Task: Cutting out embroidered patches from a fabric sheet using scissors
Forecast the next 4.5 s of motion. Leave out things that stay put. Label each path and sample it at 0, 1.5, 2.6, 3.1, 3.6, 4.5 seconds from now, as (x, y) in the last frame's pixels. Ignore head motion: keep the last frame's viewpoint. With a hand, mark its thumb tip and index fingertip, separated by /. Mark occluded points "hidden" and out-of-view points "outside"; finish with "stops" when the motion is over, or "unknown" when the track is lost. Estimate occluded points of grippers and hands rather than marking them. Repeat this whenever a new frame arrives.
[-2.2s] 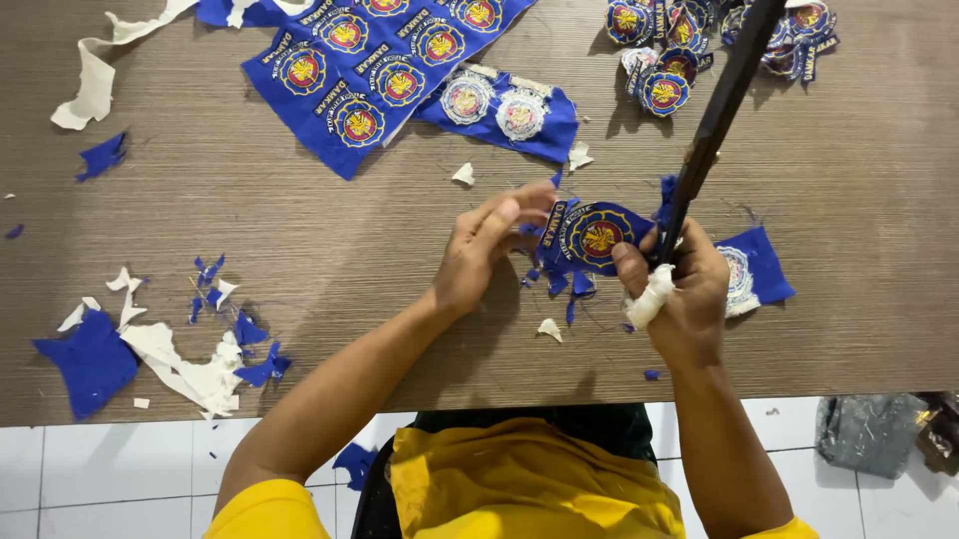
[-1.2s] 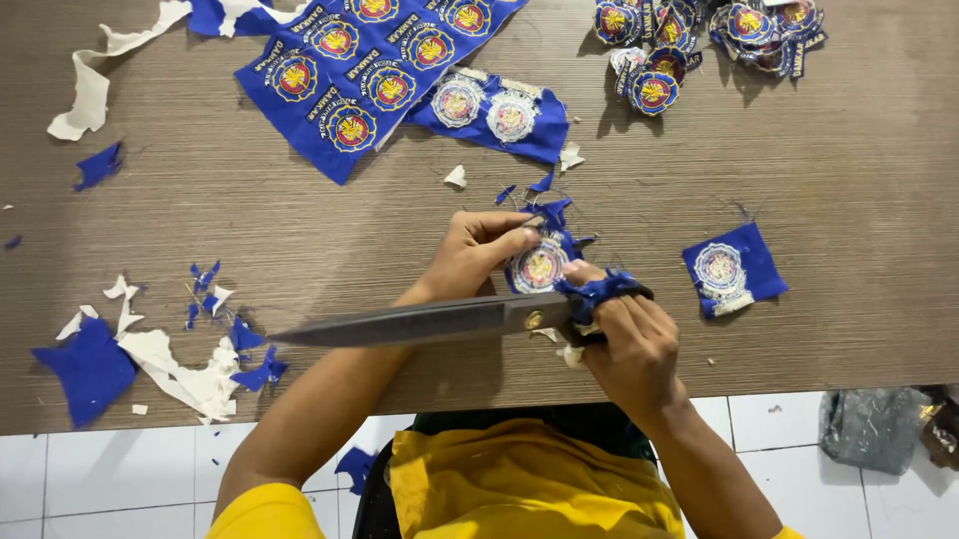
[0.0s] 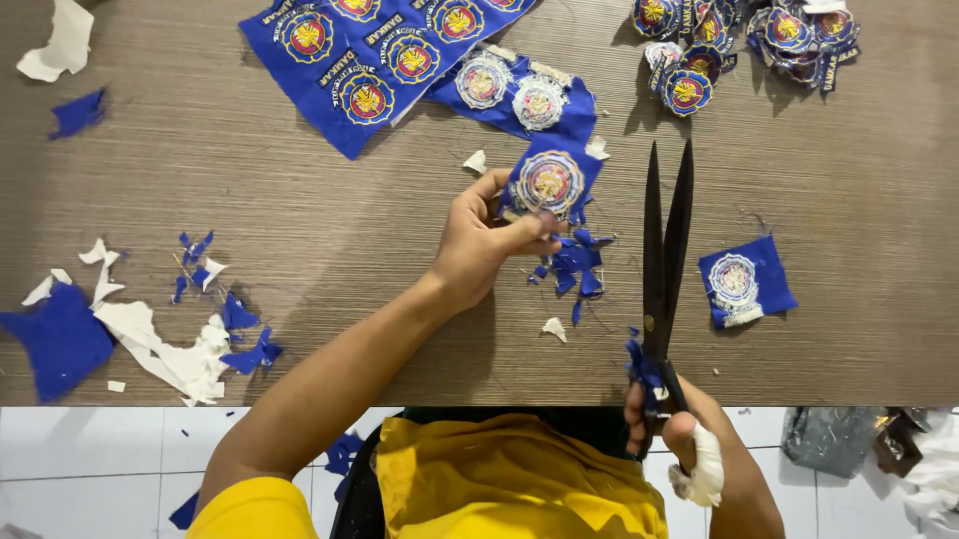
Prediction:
large black scissors: (658, 317) (632, 346) (618, 331) stops
embroidered emblem patch on blue fabric: (550, 181) (575, 190) (590, 203) (591, 204) (597, 216) (590, 212)
left hand: (549, 219)/(535, 191) (554, 223)/(558, 204) (557, 232)/(545, 197) (559, 232)/(535, 198) (561, 236)/(509, 208) (562, 237)/(517, 205)
right hand: (685, 423)/(632, 405) (632, 440)/(621, 419) (633, 437)/(620, 410) (629, 423)/(635, 421) (638, 432)/(644, 421) (640, 428)/(639, 423)

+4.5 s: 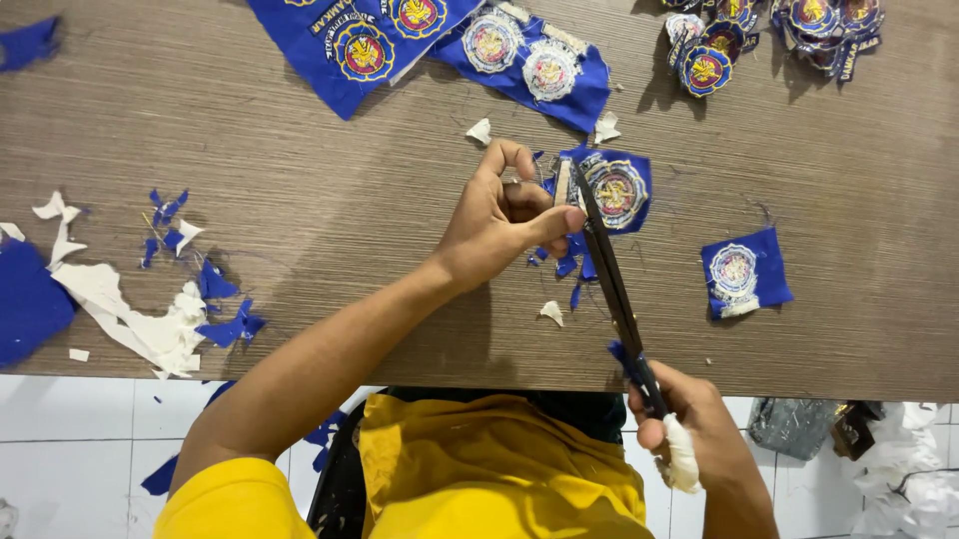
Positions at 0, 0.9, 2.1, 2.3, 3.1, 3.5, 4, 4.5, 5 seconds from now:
large black scissors: (623, 317) (607, 307) (608, 315) (609, 315) (611, 313) (609, 316) (616, 319) (615, 322) (613, 328)
embroidered emblem patch on blue fabric: (608, 192) (596, 191) (576, 220) (577, 221) (576, 221) (570, 230) (580, 252) (571, 250) (566, 253)
left hand: (576, 217)/(529, 180) (578, 236)/(571, 219) (588, 261)/(587, 244) (589, 262)/(586, 247) (588, 262)/(583, 254) (580, 235)/(573, 232) (587, 250)/(590, 239) (582, 244)/(582, 243) (579, 247)/(578, 253)
right hand: (635, 415)/(634, 410) (611, 404)/(594, 391) (638, 436)/(590, 398) (635, 436)/(594, 400) (628, 427)/(601, 402) (624, 430)/(601, 404) (633, 429)/(600, 402) (622, 424)/(606, 406) (643, 449)/(601, 406)

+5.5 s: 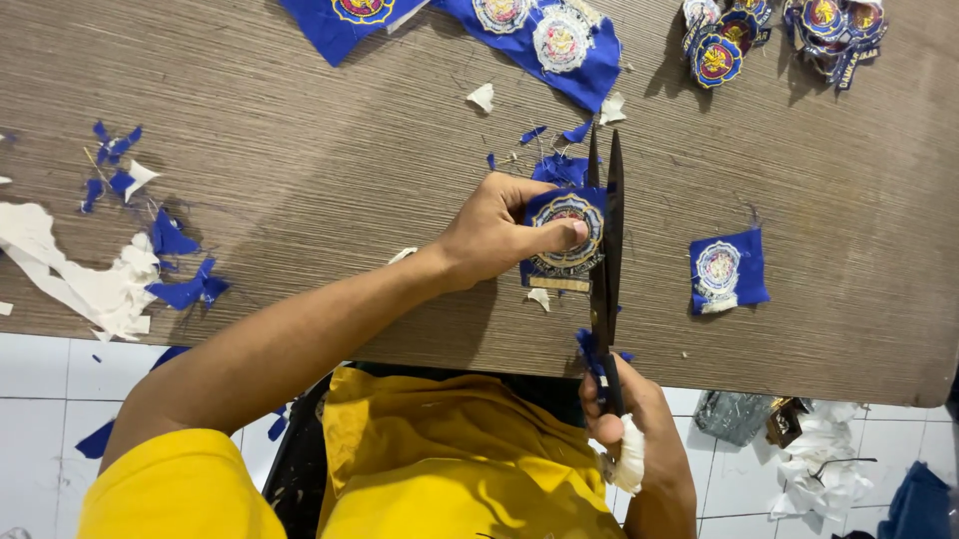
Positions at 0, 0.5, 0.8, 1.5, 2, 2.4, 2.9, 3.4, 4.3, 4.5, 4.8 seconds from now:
large black scissors: (602, 313) (604, 311) (606, 311) (633, 318) (618, 330) (615, 324) (616, 323) (614, 322) (615, 317) (619, 323) (617, 328)
embroidered emblem patch on blue fabric: (566, 235) (576, 241) (578, 247) (563, 206) (581, 210) (579, 216) (578, 218) (580, 218) (587, 243) (581, 237) (569, 236)
left hand: (584, 228)/(572, 240) (591, 237)/(589, 240) (592, 239)/(584, 251) (586, 244)/(578, 195) (583, 235)/(580, 233) (581, 240)/(582, 235) (583, 243)/(583, 239) (589, 232)/(587, 226) (595, 252)/(600, 247) (591, 245)/(591, 243) (582, 242)/(583, 241)
right hand: (596, 391)/(589, 397) (593, 384)/(583, 391) (607, 426)/(582, 393) (653, 441)/(601, 394) (655, 449)/(602, 415) (641, 437)/(599, 400) (650, 445)/(600, 410) (596, 397)/(600, 406) (621, 419)/(595, 404) (626, 433)/(599, 409) (591, 416)/(604, 412)

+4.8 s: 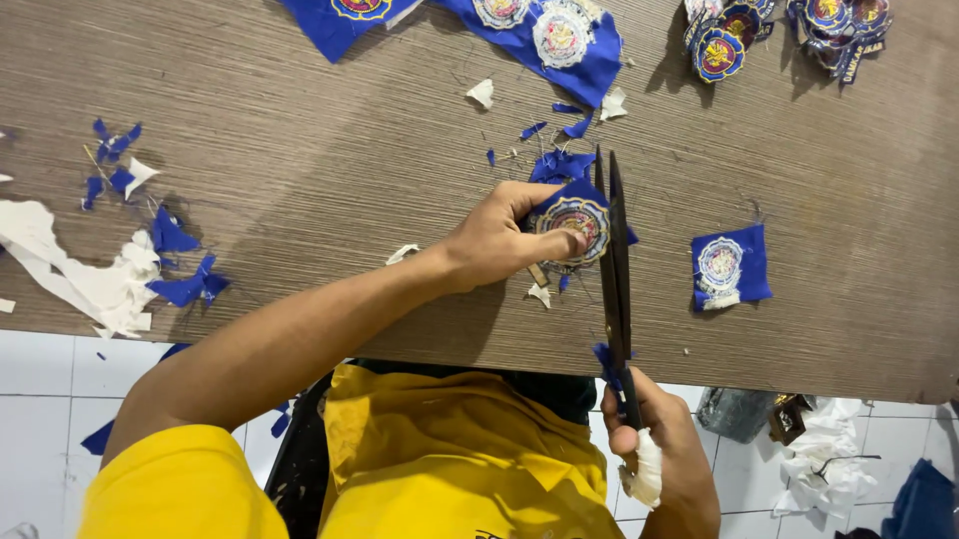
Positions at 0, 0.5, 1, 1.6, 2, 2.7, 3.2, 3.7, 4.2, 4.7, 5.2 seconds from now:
embroidered emblem patch on blue fabric: (571, 232) (563, 232) (575, 249) (561, 246) (564, 249) (572, 264) (576, 242) (572, 246) (573, 244) (579, 236) (580, 193)
left hand: (583, 238)/(584, 238) (575, 236)/(578, 237) (591, 249)/(582, 251) (577, 252)/(541, 257) (587, 247)/(546, 258) (589, 253)/(549, 260) (589, 244)/(591, 245) (589, 247)/(591, 248) (589, 247)/(588, 251) (592, 236)/(601, 233) (588, 207)/(585, 190)
right hand: (592, 413)/(605, 409) (608, 423)/(606, 416) (615, 435)/(596, 407) (612, 434)/(606, 419) (631, 457)/(607, 420) (586, 404)/(596, 407) (645, 457)/(596, 408) (638, 455)/(606, 412) (628, 447)/(604, 406) (593, 399)/(602, 401) (614, 385)/(604, 401)

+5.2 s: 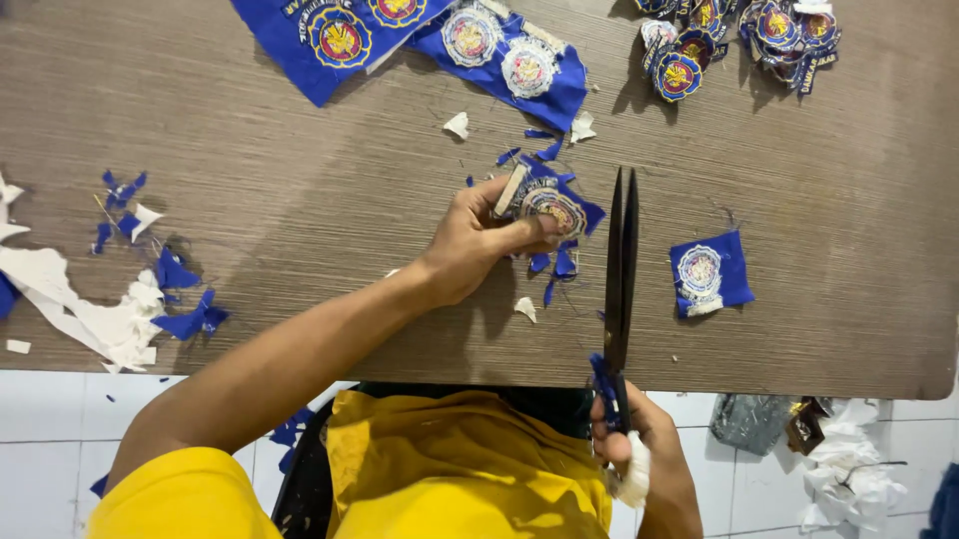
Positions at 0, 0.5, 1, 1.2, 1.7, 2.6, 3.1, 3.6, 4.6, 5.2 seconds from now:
large black scissors: (614, 338) (598, 344) (588, 337) (585, 335) (583, 329) (582, 324) (583, 330) (581, 329) (589, 347) (580, 335)
embroidered emblem patch on blue fabric: (548, 213) (546, 214) (534, 214) (532, 214) (540, 232) (545, 236) (544, 242) (540, 241) (529, 243) (538, 252)
left hand: (556, 225)/(553, 210) (552, 226)/(548, 208) (543, 242)/(538, 206) (543, 242)/(536, 209) (555, 246)/(539, 257) (555, 249)/(555, 256) (556, 252)/(549, 265) (555, 250)/(534, 270) (549, 257)/(527, 260) (553, 262)/(535, 272)
right hand: (605, 395)/(597, 412) (587, 411)/(586, 420) (580, 407)/(578, 403) (580, 405)/(580, 410) (604, 442)/(572, 409) (592, 402)/(567, 402) (591, 427)/(567, 412) (593, 422)/(567, 411) (584, 435)/(581, 423) (581, 434)/(569, 415)

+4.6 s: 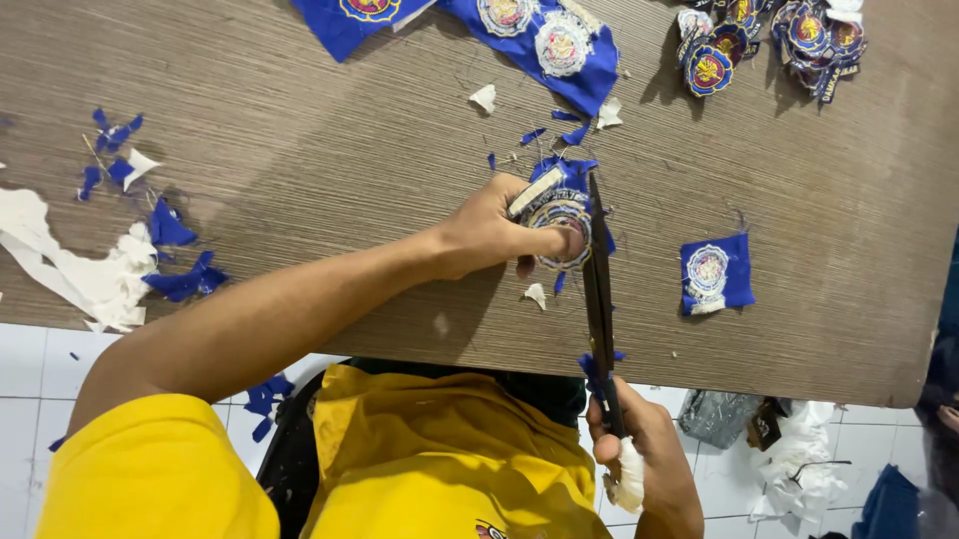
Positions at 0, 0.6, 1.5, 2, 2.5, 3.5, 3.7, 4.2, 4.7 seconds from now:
large black scissors: (601, 338) (596, 325) (600, 331) (598, 327) (597, 322) (591, 313) (591, 319) (593, 314) (603, 319)
embroidered emblem patch on blue fabric: (559, 228) (568, 237) (563, 237) (559, 238) (564, 243) (567, 245) (565, 246) (566, 244) (550, 215)
left hand: (579, 243)/(555, 244) (584, 249)/(562, 258) (583, 244)/(564, 255) (581, 249)/(559, 258) (584, 244)/(562, 253) (584, 244)/(578, 251) (584, 245)/(574, 254) (585, 242)/(579, 250) (571, 223)/(573, 214)
right hand: (591, 425)/(586, 412) (594, 424)/(575, 404) (628, 454)/(586, 416) (610, 444)/(590, 415) (610, 439)/(580, 403) (584, 420)/(566, 393) (603, 437)/(568, 398) (583, 415)/(573, 398) (566, 402)/(580, 396)

